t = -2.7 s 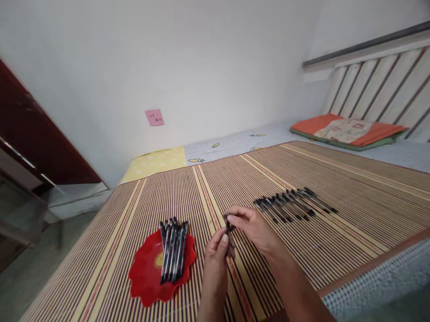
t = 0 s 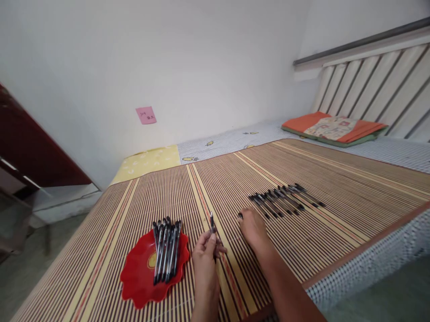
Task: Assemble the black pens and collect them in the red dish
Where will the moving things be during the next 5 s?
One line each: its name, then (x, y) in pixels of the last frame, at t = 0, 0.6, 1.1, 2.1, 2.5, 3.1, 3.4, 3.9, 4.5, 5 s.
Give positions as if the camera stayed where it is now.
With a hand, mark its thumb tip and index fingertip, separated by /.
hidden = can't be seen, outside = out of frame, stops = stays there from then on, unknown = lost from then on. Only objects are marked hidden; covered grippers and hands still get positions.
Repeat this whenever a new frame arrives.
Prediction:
black pen: (214, 234) (219, 234) (224, 233) (219, 235) (176, 250) (183, 246) (183, 244) (176, 249) stops
black pen cap: (241, 216) (236, 205) (229, 210) (218, 221) (179, 231) (189, 233) (188, 232) (179, 227) stops
left hand: (217, 232)/(216, 233) (222, 233)/(223, 235) (227, 235)/(226, 237) (222, 237)/(219, 234) (174, 242)/(170, 239) (172, 249)/(168, 252) (176, 256)/(174, 260) (165, 254)/(163, 259) (229, 243)/(226, 265) (224, 238)/(221, 258)
right hand: (242, 219)/(240, 216) (236, 204)/(237, 205) (230, 210)/(229, 207) (220, 223)/(218, 222) (221, 221)/(222, 224) (221, 223)/(222, 227) (220, 225)/(221, 230) (221, 225)/(221, 229) (219, 228)/(219, 230) (230, 221)/(228, 223)

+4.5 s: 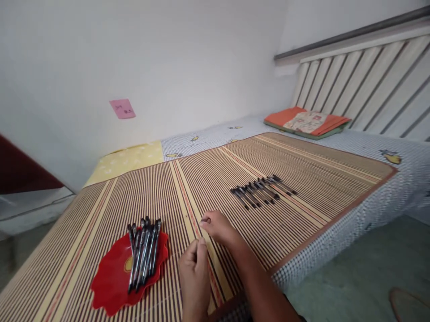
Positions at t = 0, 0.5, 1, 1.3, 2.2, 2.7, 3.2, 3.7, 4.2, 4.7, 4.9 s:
black pen: (240, 199) (240, 199) (240, 199) (236, 200) (213, 219) (213, 219) (218, 220) (181, 240) (179, 235) (186, 233) (186, 233)
left hand: (205, 239)/(202, 261) (202, 234)/(199, 255) (198, 231)/(197, 249) (197, 230)/(195, 250) (189, 230)/(190, 249) (190, 231)/(191, 250) (192, 231)/(194, 250) (190, 234)/(188, 229) (192, 238)/(189, 230) (194, 238)/(196, 233) (194, 237)/(196, 237)
right hand: (200, 224)/(200, 226) (210, 216)/(209, 219) unknown

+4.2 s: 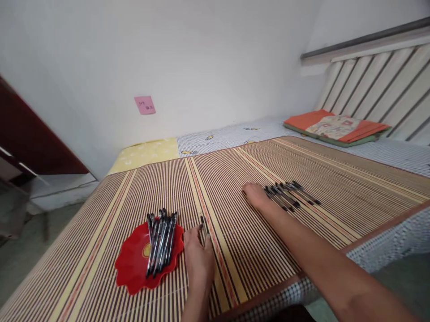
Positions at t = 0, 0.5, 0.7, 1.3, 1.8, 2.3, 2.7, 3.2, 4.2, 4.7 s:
black pen: (204, 228) (209, 227) (209, 227) (223, 226) (228, 225) (229, 226) (228, 226) (230, 226) (233, 227) (234, 227)
thin pen refill: hidden hidden (210, 227) (222, 221) (225, 223) (226, 222) (225, 222) (226, 222) (230, 233) (225, 229)
left hand: (206, 233)/(204, 225) (208, 234)/(209, 229) (208, 233)/(209, 234) (215, 231)/(217, 232) (217, 231)/(221, 229) (218, 230)/(222, 229) (217, 230)/(221, 229) (217, 231)/(221, 230) (229, 238)/(230, 244) (227, 234)/(223, 235)
right hand: (248, 191)/(243, 194) (218, 207)/(215, 203) (220, 211)/(218, 207) (229, 215)/(228, 213) (235, 214)/(232, 212) (234, 215)/(231, 213) (236, 214)/(232, 211) (233, 219)/(231, 216) (235, 225)/(232, 220) (226, 221)/(226, 220)

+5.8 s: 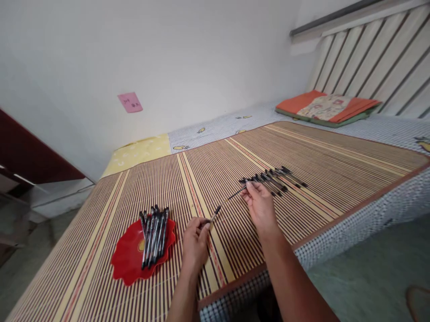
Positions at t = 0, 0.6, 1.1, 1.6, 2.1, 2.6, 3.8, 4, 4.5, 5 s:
black pen: (213, 218) (214, 217) (214, 216) (214, 219) (213, 226) (219, 222) (216, 223) (214, 224) (217, 230) (203, 225)
thin pen refill: (236, 193) (235, 194) (237, 193) (229, 200) hidden hidden hidden hidden hidden hidden
left hand: (208, 223)/(211, 225) (208, 223)/(212, 225) (207, 223)/(212, 224) (209, 223)/(213, 226) (212, 226)/(212, 225) (221, 227)/(218, 224) (220, 225)/(218, 228) (219, 225)/(216, 229) (218, 222)/(221, 225) (205, 220)/(204, 221)
right hand: (247, 182)/(248, 185) (246, 181)/(249, 185) (246, 181)/(249, 184) (237, 185)/(238, 185) (217, 201)/(214, 200) (217, 205)/(219, 202) (215, 202)/(214, 205) (214, 202)/(216, 208) (213, 199)/(218, 207) (236, 197)/(240, 190)

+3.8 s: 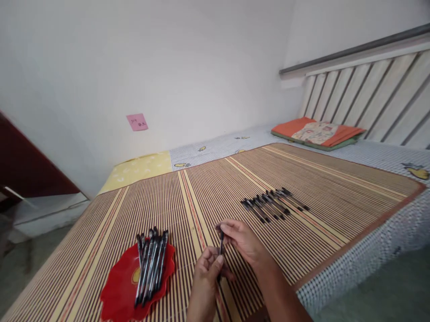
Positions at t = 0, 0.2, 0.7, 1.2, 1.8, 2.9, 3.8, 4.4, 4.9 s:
black pen: (220, 250) (218, 251) (221, 258) (206, 252) (205, 252) (212, 252) (216, 245) (212, 249) (150, 268)
black pen cap: hidden hidden hidden hidden (241, 213) (225, 217) (217, 226) (209, 229) (153, 242)
left hand: (224, 253)/(222, 256) (223, 253)/(220, 257) (222, 249)/(225, 253) (209, 246)/(207, 246) (207, 245)/(205, 247) (214, 248)/(211, 250) (218, 249)/(218, 252) (215, 250)/(213, 249) (150, 264)/(147, 269)
right hand: (219, 225)/(217, 229) (218, 226)/(220, 233) (217, 222)/(222, 232) (239, 220)/(242, 211) (241, 215)/(239, 212) (223, 222)/(223, 216) (217, 230)/(215, 231) (208, 235)/(207, 238) (211, 232)/(211, 237)

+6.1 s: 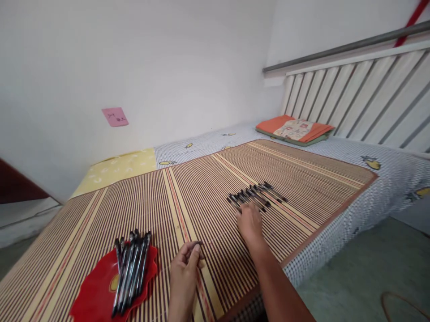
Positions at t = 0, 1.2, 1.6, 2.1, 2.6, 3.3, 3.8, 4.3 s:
black pen: (234, 205) (225, 213) (209, 219) (178, 243) (184, 244) (194, 241) (199, 245) (200, 245)
thin pen refill: hidden hidden hidden (181, 234) (192, 242) (207, 237) (221, 215) (221, 216)
left hand: (204, 243)/(203, 243) (197, 245)/(198, 246) (199, 244)/(197, 240) (186, 241)/(186, 238) (193, 243)/(195, 245) (201, 247)/(205, 245) (202, 249)/(209, 240) (202, 248)/(209, 239)
right hand: (240, 213)/(239, 210) (235, 219)/(234, 214) (219, 227)/(217, 222) (187, 244)/(188, 244) (192, 234)/(190, 232) (209, 216)/(211, 217) (235, 197)/(237, 200) (233, 198)/(235, 200)

